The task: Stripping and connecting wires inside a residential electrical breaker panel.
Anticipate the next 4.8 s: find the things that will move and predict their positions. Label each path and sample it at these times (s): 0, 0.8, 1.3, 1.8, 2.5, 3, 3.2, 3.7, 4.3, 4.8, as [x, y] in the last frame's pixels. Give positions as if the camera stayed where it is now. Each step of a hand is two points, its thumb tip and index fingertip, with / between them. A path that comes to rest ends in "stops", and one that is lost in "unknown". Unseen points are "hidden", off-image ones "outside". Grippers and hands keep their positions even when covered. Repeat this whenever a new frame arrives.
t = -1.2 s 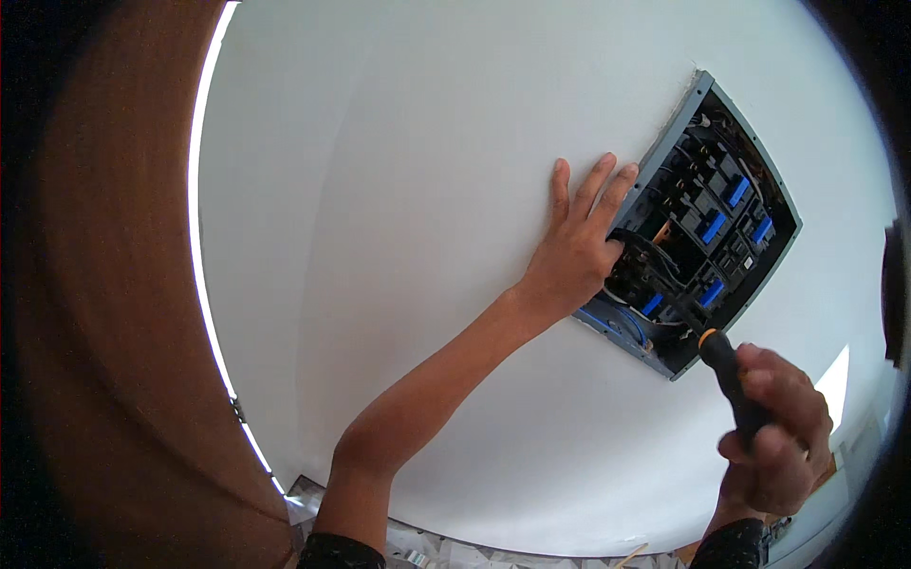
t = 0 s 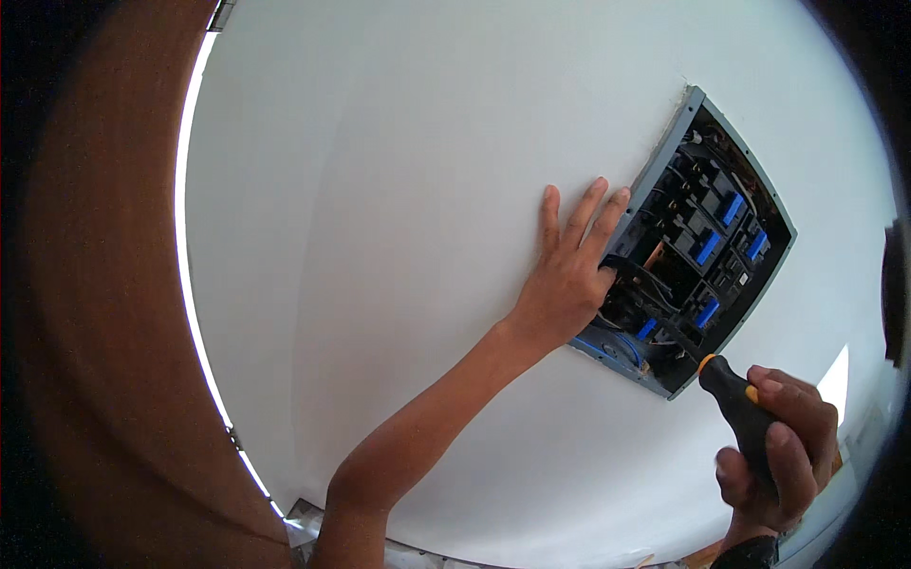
black and orange screwdriver: [713, 371] [718, 360] [704, 373] [709, 378] [709, 372] [705, 378] [719, 386] [740, 403] [748, 394] [736, 383]
left hand: [600, 272]/[594, 282] [598, 273]/[590, 288] [596, 272]/[588, 290] [598, 273]/[591, 291] [606, 267]/[602, 290] [594, 271]/[585, 289] [618, 270]/[607, 287] [614, 272]/[606, 289] [608, 273]/[603, 285] [626, 267]/[610, 272]
right hand: [729, 453]/[762, 427] [725, 444]/[781, 403] [692, 482]/[738, 449] [699, 475]/[743, 451] [747, 469]/[746, 478] [716, 536]/[710, 511] outside/[711, 541] [781, 539]/[796, 518] [769, 556]/[777, 505] [768, 507]/[775, 470]

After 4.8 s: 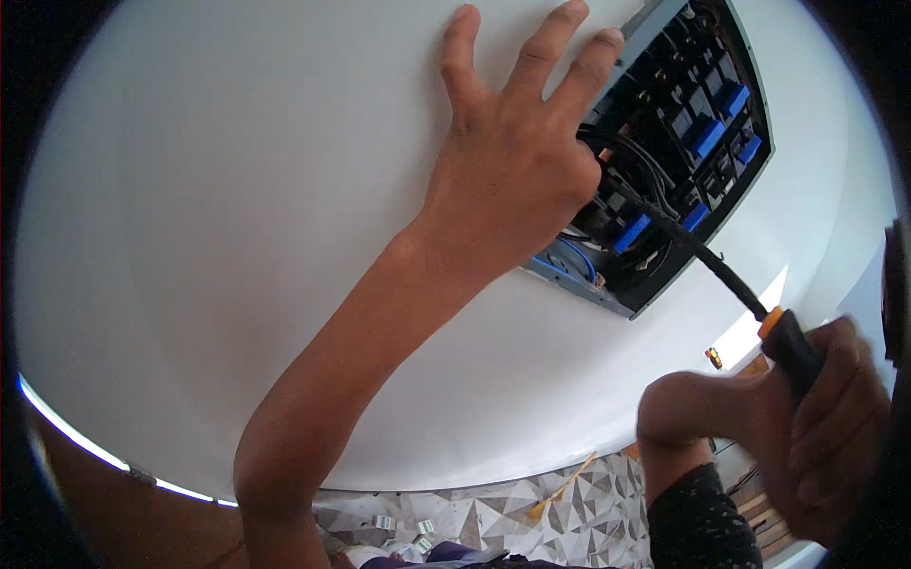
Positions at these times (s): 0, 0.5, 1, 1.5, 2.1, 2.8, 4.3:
black and orange screwdriver: [777, 329] [737, 339] [765, 320] [775, 295] [761, 312] [731, 297] [719, 301]
left hand: [589, 147]/[563, 154] [546, 150]/[534, 170] [575, 142]/[554, 144] [556, 147]/[545, 170] [668, 378]/[733, 308] [785, 335]/[759, 339] [790, 329]/[753, 332]
right hand: [834, 502]/[824, 444] [800, 534]/[818, 485] unknown

